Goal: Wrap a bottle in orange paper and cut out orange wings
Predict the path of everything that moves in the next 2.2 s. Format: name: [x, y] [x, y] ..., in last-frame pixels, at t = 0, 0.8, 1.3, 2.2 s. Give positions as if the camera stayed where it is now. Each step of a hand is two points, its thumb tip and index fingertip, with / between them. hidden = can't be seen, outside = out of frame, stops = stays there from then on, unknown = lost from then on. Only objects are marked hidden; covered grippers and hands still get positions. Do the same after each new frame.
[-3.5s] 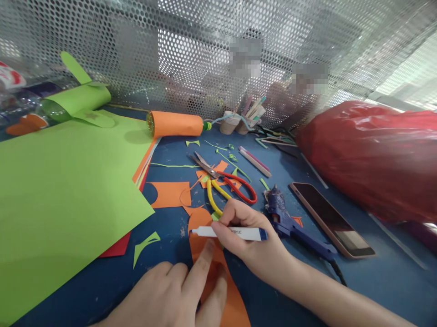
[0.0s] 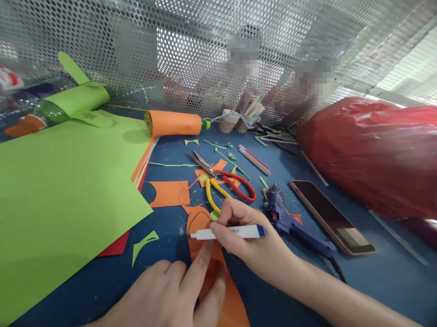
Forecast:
white marker with blue end: [229, 233] [260, 193] [247, 216] [227, 228]
left hand: [197, 288]/[214, 269] [184, 228]/[202, 207] [182, 213]/[197, 205] [178, 243]/[208, 215]
right hand: [212, 223]/[228, 235] [259, 183]/[257, 191] [245, 195]/[254, 214] [219, 211]/[229, 224]

